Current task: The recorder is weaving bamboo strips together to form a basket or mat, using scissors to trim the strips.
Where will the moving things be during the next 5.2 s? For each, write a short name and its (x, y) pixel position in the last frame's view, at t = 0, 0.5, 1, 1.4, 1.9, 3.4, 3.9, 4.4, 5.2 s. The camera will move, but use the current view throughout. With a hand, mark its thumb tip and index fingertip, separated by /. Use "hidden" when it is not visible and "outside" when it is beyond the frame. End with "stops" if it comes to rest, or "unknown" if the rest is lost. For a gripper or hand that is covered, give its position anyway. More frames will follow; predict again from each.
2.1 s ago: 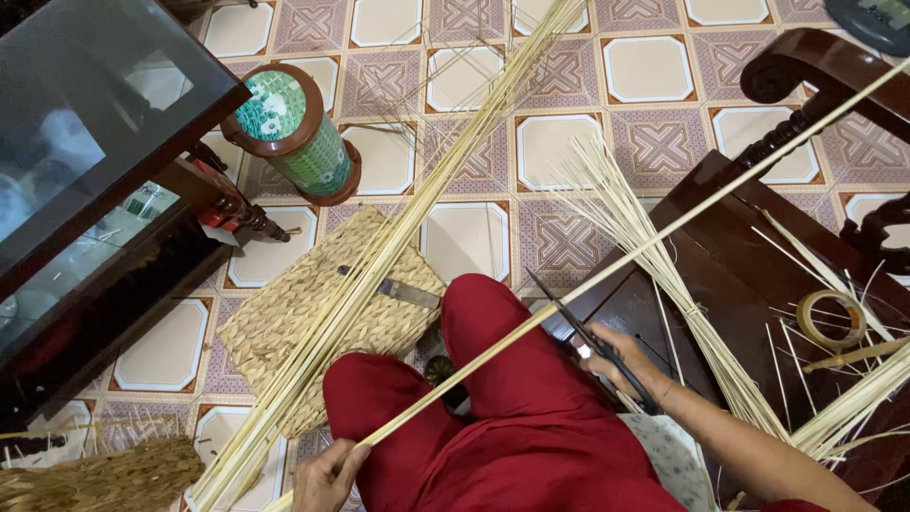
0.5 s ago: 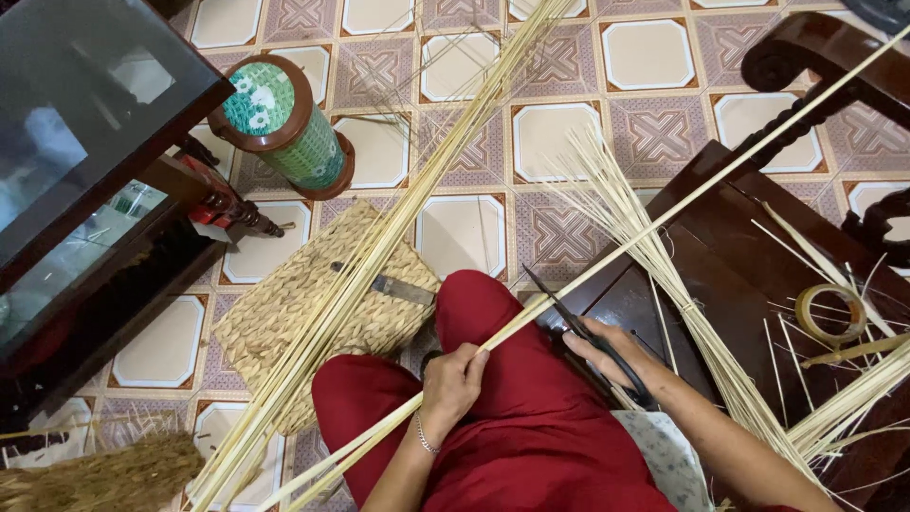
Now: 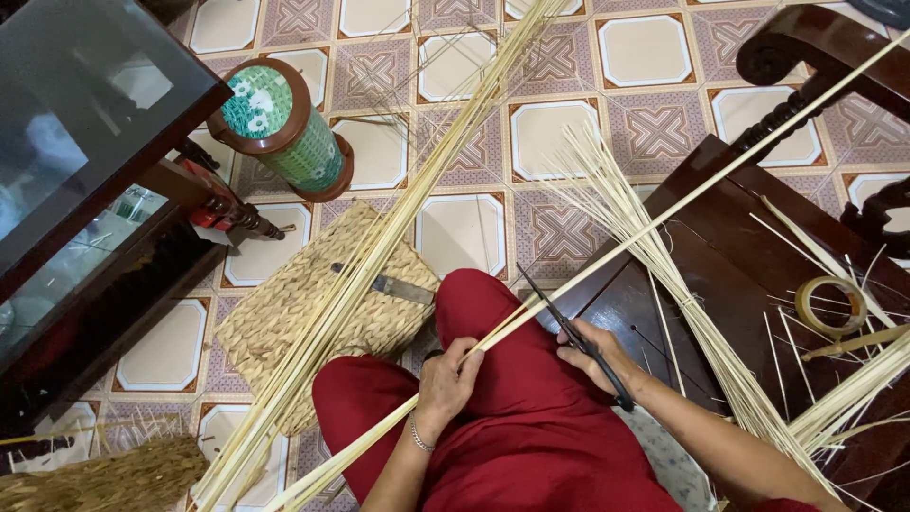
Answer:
large black scissors: (577, 338) (579, 340) (575, 335) (583, 353) (750, 181) (370, 291) (449, 257) (452, 263) (450, 267)
small bunch of bamboo strips: (434, 387) (433, 387) (432, 382) (414, 389) (418, 336) hidden hidden hidden (74, 288)
single bamboo strip: hidden hidden hidden (742, 126) (796, 62) hidden hidden hidden hidden
left hand: (479, 350)/(475, 346) (478, 350)/(471, 355) (477, 349)/(474, 345) (469, 350)/(466, 344) (423, 329)/(423, 321) unknown
right hand: (560, 352)/(564, 344) (562, 352)/(557, 337) (566, 351)/(562, 342) (567, 368)/(567, 358) (837, 153)/(746, 150) (358, 308)/(355, 273) (434, 272)/(436, 255) (439, 279)/(441, 264) (438, 281)/(440, 269)

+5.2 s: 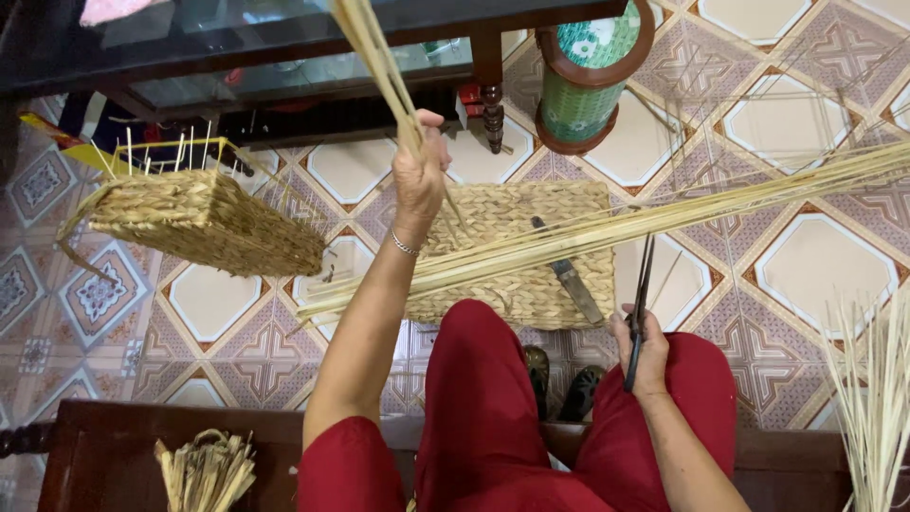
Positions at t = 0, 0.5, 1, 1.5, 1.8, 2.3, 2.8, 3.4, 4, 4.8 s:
large black scissors: (637, 319) (661, 339) (729, 341) (734, 361) (749, 378) (747, 425) (764, 456) (762, 453) (755, 463) (776, 472)
small bunch of bamboo strips: (401, 107) (571, 186) (497, 319) (506, 345) (512, 355) (525, 366) (542, 373) (535, 375) (535, 373) (564, 388)
left hand: (434, 130)/(441, 124) (501, 260)/(500, 259) (461, 344)/(469, 355) (460, 352)/(456, 373) (460, 362)/(452, 384) (482, 360)/(460, 376) (503, 365)/(475, 376) (493, 367)/(465, 383) (500, 363)/(472, 381) (569, 405)/(567, 364)
right hand: (616, 320)/(625, 310) (682, 350)/(644, 318) (757, 344)/(709, 317) (754, 364)/(716, 364) (756, 392)/(732, 359) (754, 424)/(723, 429) (777, 457)/(737, 467) (773, 454)/(728, 461) (743, 460)/(737, 454) (763, 472)/(756, 468)

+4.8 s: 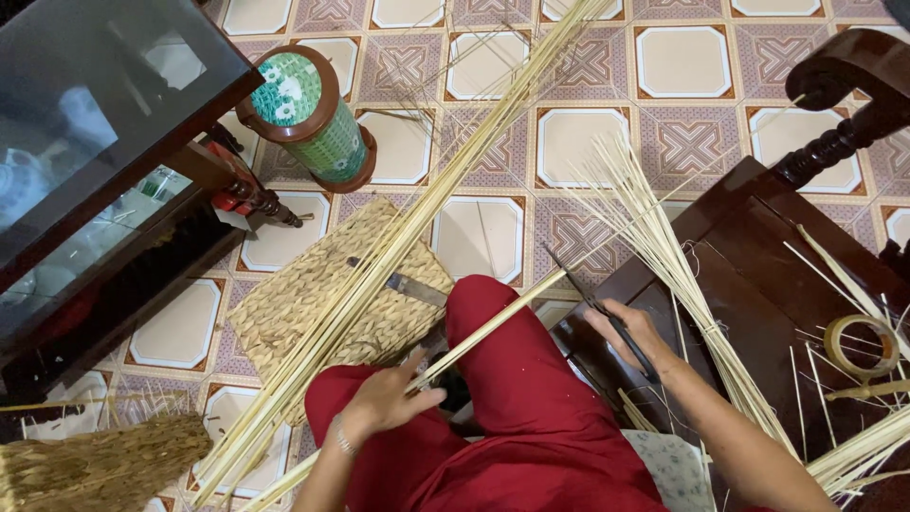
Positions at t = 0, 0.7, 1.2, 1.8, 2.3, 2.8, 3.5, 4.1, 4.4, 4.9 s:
large black scissors: (600, 310) (586, 314) (580, 313) (579, 315) (572, 311) (582, 306) (576, 302) (623, 335) (610, 339) hidden
small bunch of bamboo strips: (427, 375) (424, 382) (423, 381) (417, 385) (412, 382) (405, 383) (408, 376) (393, 361) (381, 359) (414, 347)
left hand: (434, 387)/(420, 355) (501, 331)/(494, 332) (497, 328)/(490, 331) (491, 327)/(488, 328) (485, 319)/(487, 321) (476, 312)/(479, 320) (482, 319)/(479, 326) (467, 293)/(464, 293) (479, 287)/(478, 290) (479, 298)/(473, 293)
right hand: (591, 317)/(591, 317) (585, 311)/(578, 322) (574, 312)/(568, 315) (579, 307)/(573, 331) (573, 311)/(559, 325) (596, 295)/(562, 318) (573, 308)/(561, 310) (624, 361)/(637, 321) (604, 319)/(607, 299) (520, 248)/(517, 260)

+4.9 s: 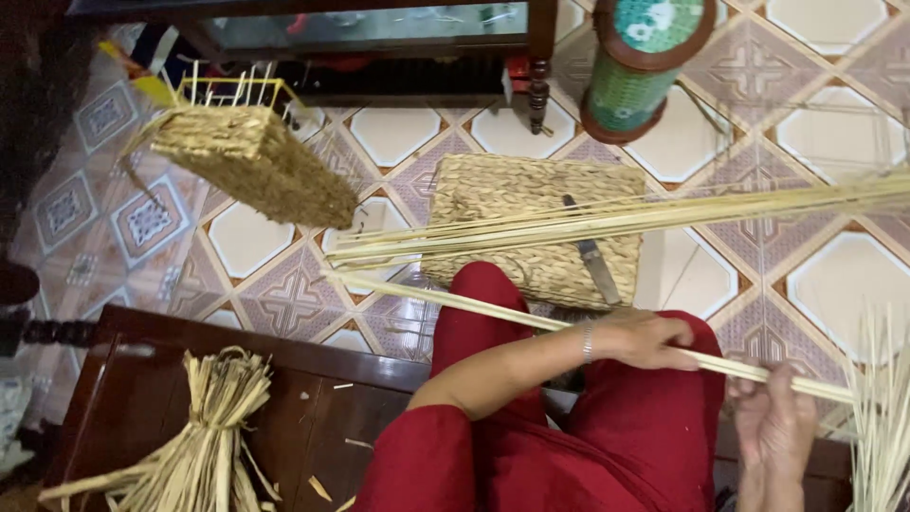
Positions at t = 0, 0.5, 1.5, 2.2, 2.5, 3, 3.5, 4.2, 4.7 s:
small bunch of bamboo strips: (583, 333) (588, 309) (557, 304) (565, 302) (589, 291) (543, 267) (464, 299) (757, 154) outside
left hand: (692, 361)/(677, 347) (538, 299)/(539, 294) (542, 204)/(549, 191) (545, 221)/(554, 210) (556, 218)/(554, 221) (544, 260)/(555, 258) (532, 301)/(528, 273) (677, 195)/(660, 185) outside
right hand: (782, 365)/(764, 370) (787, 330)/(781, 332) (757, 307)/(749, 307) (767, 306)/(759, 307) (780, 287)/(773, 287) (783, 263)/(773, 263) (734, 264)/(723, 254) outside outside

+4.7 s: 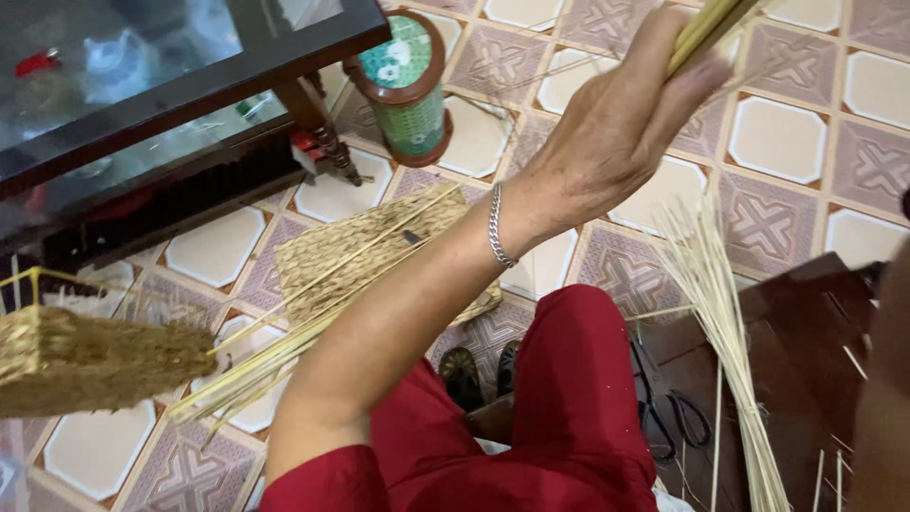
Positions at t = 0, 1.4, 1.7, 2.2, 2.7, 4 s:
large black scissors: (658, 398) (658, 398) (658, 398) (658, 398) (658, 398) (665, 373)
small bunch of bamboo strips: (690, 43) (702, 159) (481, 262) (443, 339) (412, 369) (410, 350)
left hand: (706, 77)/(699, 31) (661, 195)/(675, 168) (429, 299)/(432, 290) (406, 372)/(393, 327) (508, 307)/(504, 312) (496, 290)/(493, 292)
right hand: (693, 21)/(658, 19) (719, 99)/(676, 110) (612, 175)/(593, 175) (457, 322)/(449, 319) (454, 343)/(458, 323) (662, 391)/(659, 369)

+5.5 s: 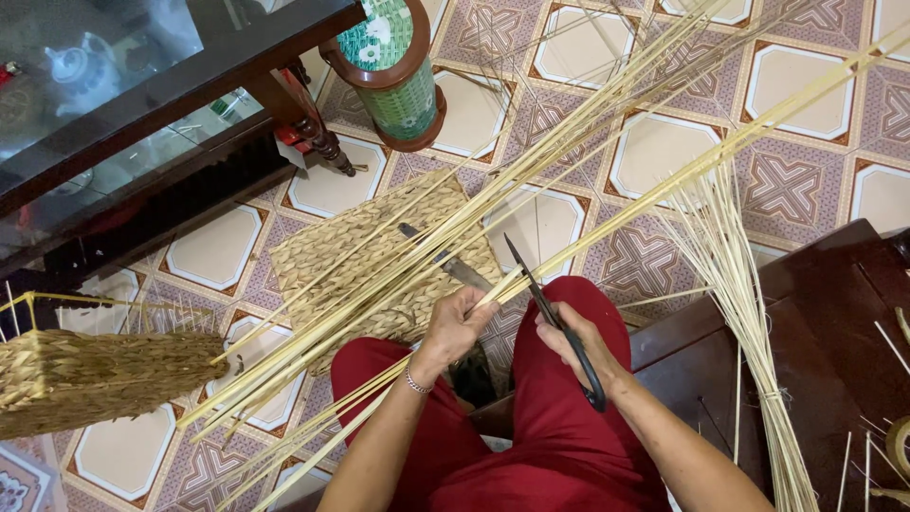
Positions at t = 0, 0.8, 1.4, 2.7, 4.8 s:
large black scissors: (555, 320) (554, 313) (553, 313) (698, 429) hidden
small bunch of bamboo strips: (405, 367) (404, 365) (405, 368) (424, 334) (291, 255)
thin bamboo strip offcuts: hidden hidden (672, 147) (672, 147) (577, 195)
left hand: (495, 304)/(492, 310) (496, 303)/(499, 304) (498, 299)/(497, 302) (477, 295)/(471, 307) (315, 265)/(307, 247)
right hand: (541, 329)/(539, 326) (541, 317)/(535, 310) (533, 319)/(535, 320) (677, 330)/(675, 321) (553, 229)/(552, 226)

